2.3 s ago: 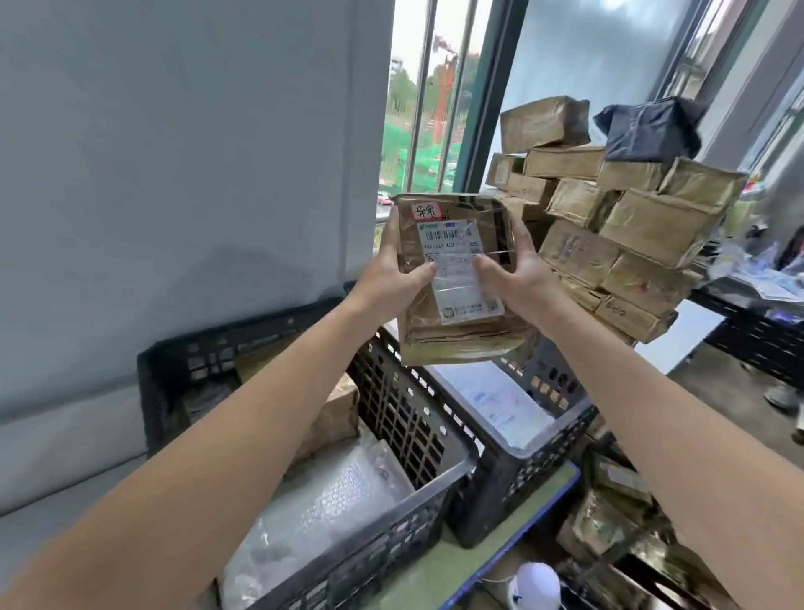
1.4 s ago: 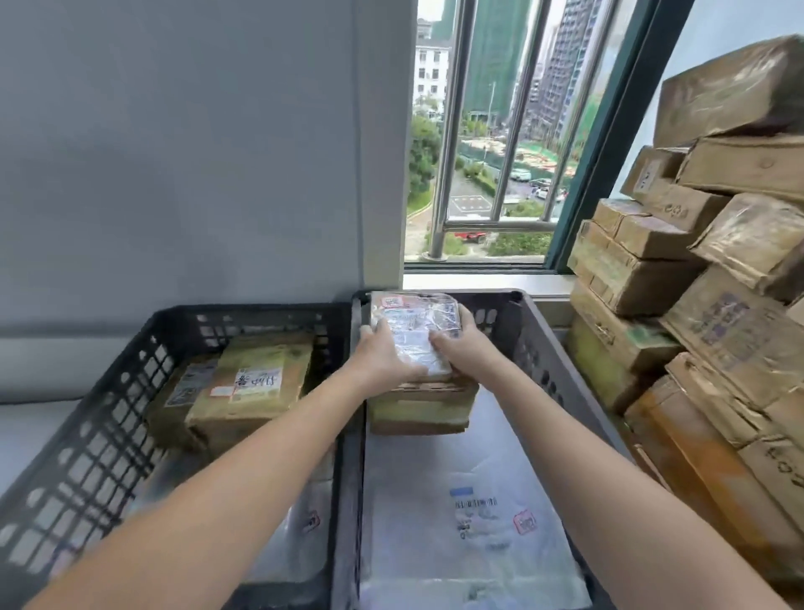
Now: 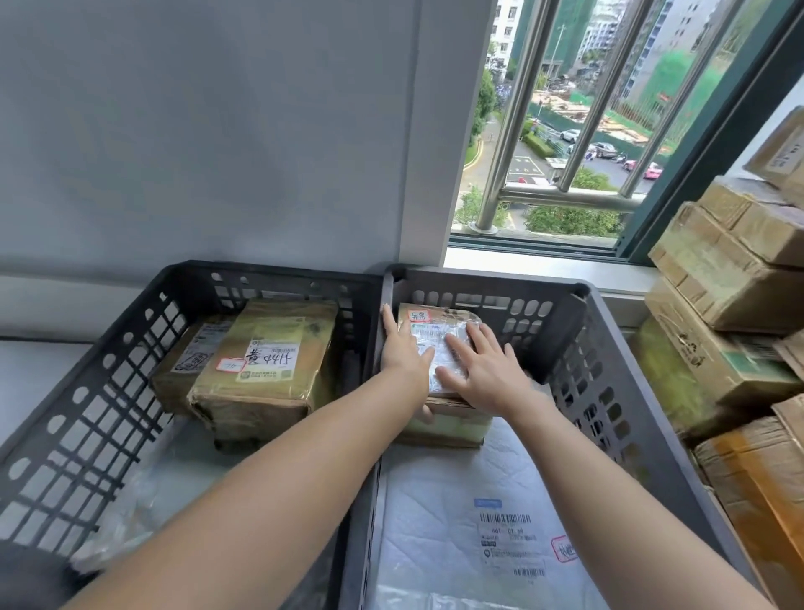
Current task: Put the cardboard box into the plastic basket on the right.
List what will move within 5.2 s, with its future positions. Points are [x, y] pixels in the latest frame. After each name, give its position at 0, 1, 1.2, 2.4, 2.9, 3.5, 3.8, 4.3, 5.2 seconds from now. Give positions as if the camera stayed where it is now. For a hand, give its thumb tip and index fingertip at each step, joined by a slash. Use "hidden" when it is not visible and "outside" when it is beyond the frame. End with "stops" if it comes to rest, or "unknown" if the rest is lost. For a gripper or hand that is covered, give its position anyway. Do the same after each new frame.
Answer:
left hand: [436, 411]/[431, 338] [357, 361]/[322, 271] [143, 402]/[85, 295] outside outside outside outside outside outside
right hand: [439, 366]/[450, 332] [364, 322]/[381, 258] [159, 359]/[182, 273] outside outside outside outside outside outside

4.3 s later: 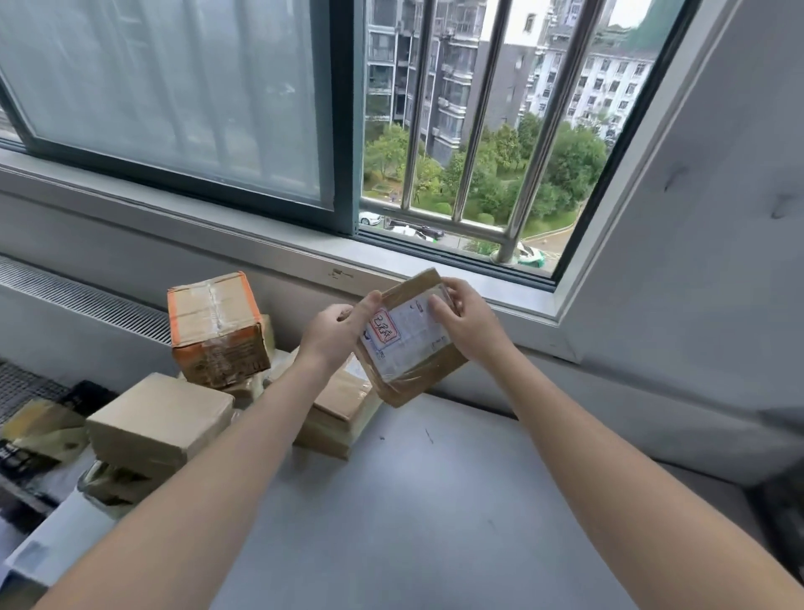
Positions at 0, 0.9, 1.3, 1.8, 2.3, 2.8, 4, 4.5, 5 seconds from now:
small square cardboard box with red-framed sticker: [410, 337] [456, 350] [472, 333] [493, 372] [502, 381] [490, 372] outside outside outside
left hand: [377, 292]/[371, 325] [429, 329]/[422, 337] [430, 326]/[424, 327] [455, 377]/[435, 354] [464, 388]/[446, 366] [454, 382]/[439, 365] outside outside outside
right hand: [429, 294]/[433, 284] [467, 311]/[470, 301] [509, 288]/[528, 282] [532, 316]/[551, 305] [541, 323]/[561, 308] [500, 363]/[538, 292] outside unknown

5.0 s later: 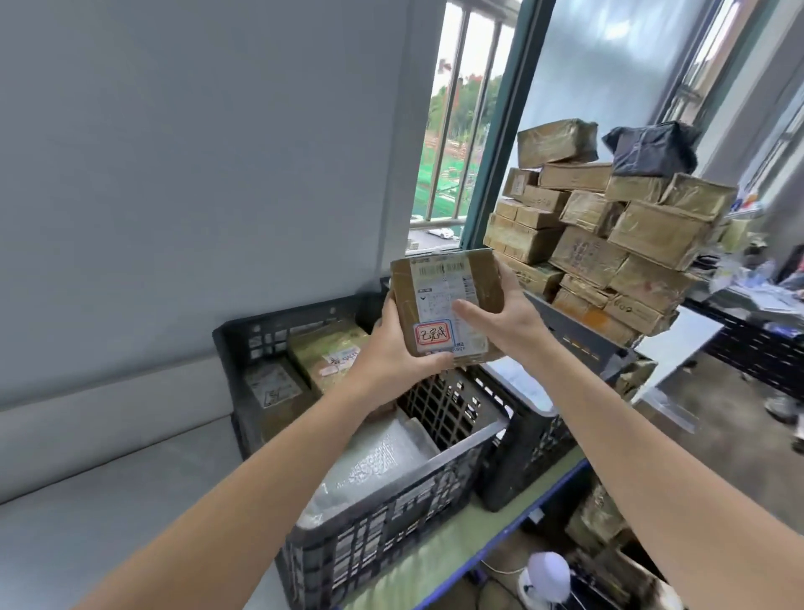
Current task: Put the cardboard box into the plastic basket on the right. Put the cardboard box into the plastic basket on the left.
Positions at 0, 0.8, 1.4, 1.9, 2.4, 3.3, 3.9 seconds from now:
small square cardboard box with red-framed sticker: [447, 308] [517, 278] [479, 296] [464, 307] [467, 308] hidden hidden
left hand: [457, 359]/[419, 297] [531, 293]/[497, 274] [491, 304]/[455, 280] [467, 311]/[446, 298] [474, 311]/[451, 298] [436, 293]/[393, 261] outside
right hand: [454, 304]/[483, 254] [514, 266]/[520, 250] [480, 293]/[479, 279] [465, 310]/[458, 300] [465, 311]/[458, 298] [430, 285]/[416, 251] outside

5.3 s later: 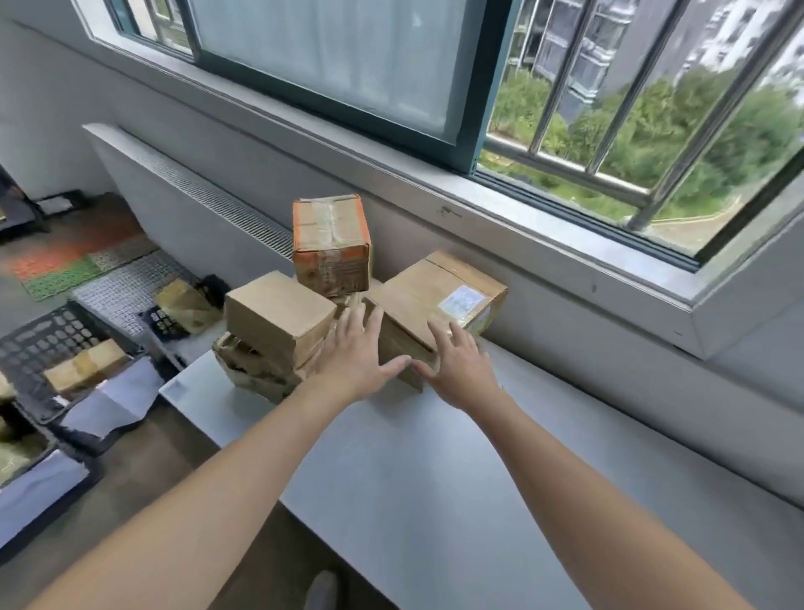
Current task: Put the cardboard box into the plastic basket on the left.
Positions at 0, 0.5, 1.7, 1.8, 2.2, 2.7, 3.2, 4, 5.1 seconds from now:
large flat cardboard box with tilted blue sticker: [436, 302] [439, 304] [564, 318] [572, 318] [585, 310] [556, 360] [616, 292] [645, 322] [623, 316]
left hand: [408, 352]/[374, 301] [408, 332]/[384, 289] [527, 258]/[511, 265] [517, 260]/[510, 273] [504, 263]/[510, 284] [604, 330]/[608, 245] [589, 258]/[540, 173] [611, 316]/[552, 221] [584, 311]/[521, 217]
right hand: [412, 358]/[432, 318] [443, 344]/[456, 320] [624, 300]/[681, 279] [632, 309]/[710, 286] [666, 309]/[747, 299] [590, 352]/[622, 252] [711, 308]/[763, 284] [739, 339]/outside [698, 325]/outside

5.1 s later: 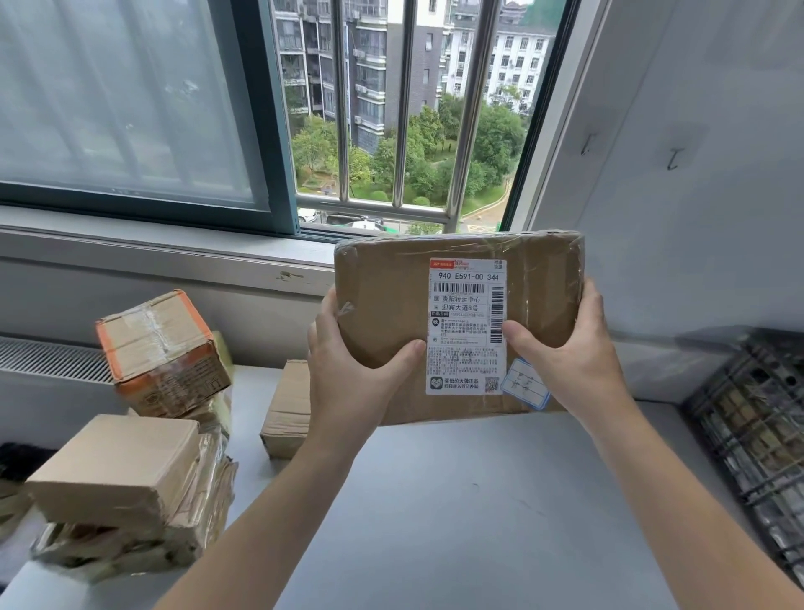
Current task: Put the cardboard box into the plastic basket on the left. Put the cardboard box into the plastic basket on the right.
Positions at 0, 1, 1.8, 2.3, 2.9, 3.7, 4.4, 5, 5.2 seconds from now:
large flat cardboard box with tilted blue sticker: [459, 327] [533, 376] outside outside outside outside outside outside outside
left hand: [423, 345]/[344, 281] [496, 384]/[424, 308] outside outside outside outside outside outside outside/[766, 573]
right hand: [502, 323]/[570, 268] [579, 389]/[706, 314] outside outside outside outside outside outside outside

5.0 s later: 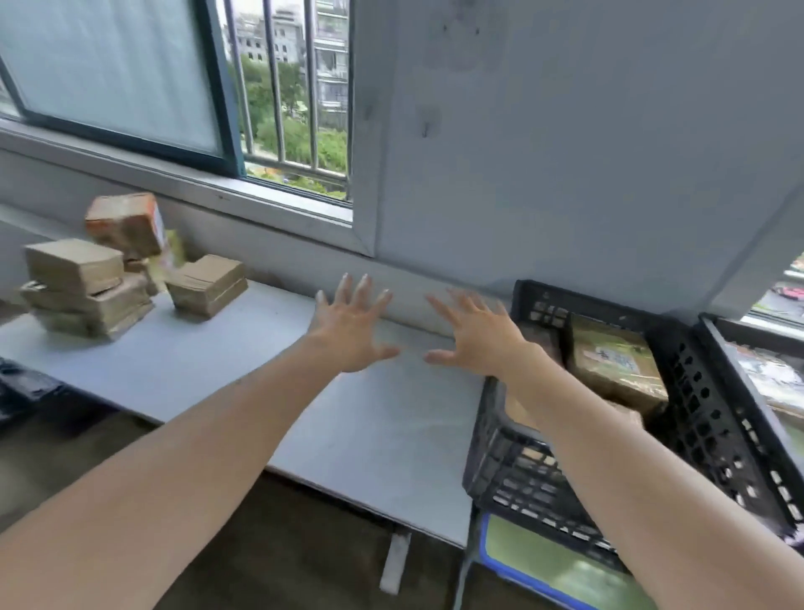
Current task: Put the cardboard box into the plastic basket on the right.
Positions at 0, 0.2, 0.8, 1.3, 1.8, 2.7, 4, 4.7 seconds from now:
small oblong cardboard box with blue sticker: [206, 285] [206, 285] [206, 285] [206, 285] [218, 284] [245, 243] [245, 195] [233, 177]
left hand: [398, 346]/[387, 284] [272, 333]/[257, 274] [138, 316]/[116, 272] [177, 283]/[162, 255] [213, 286]/[207, 260] [199, 225]/[218, 224] [191, 173]/[207, 159] [183, 156]/[192, 140]
right hand: [424, 353]/[428, 287] [301, 347]/[309, 282] [167, 323]/[182, 272] [198, 287]/[206, 256] [215, 294]/[229, 264] [226, 222]/[231, 233] [224, 173]/[242, 159] [192, 151]/[222, 125]

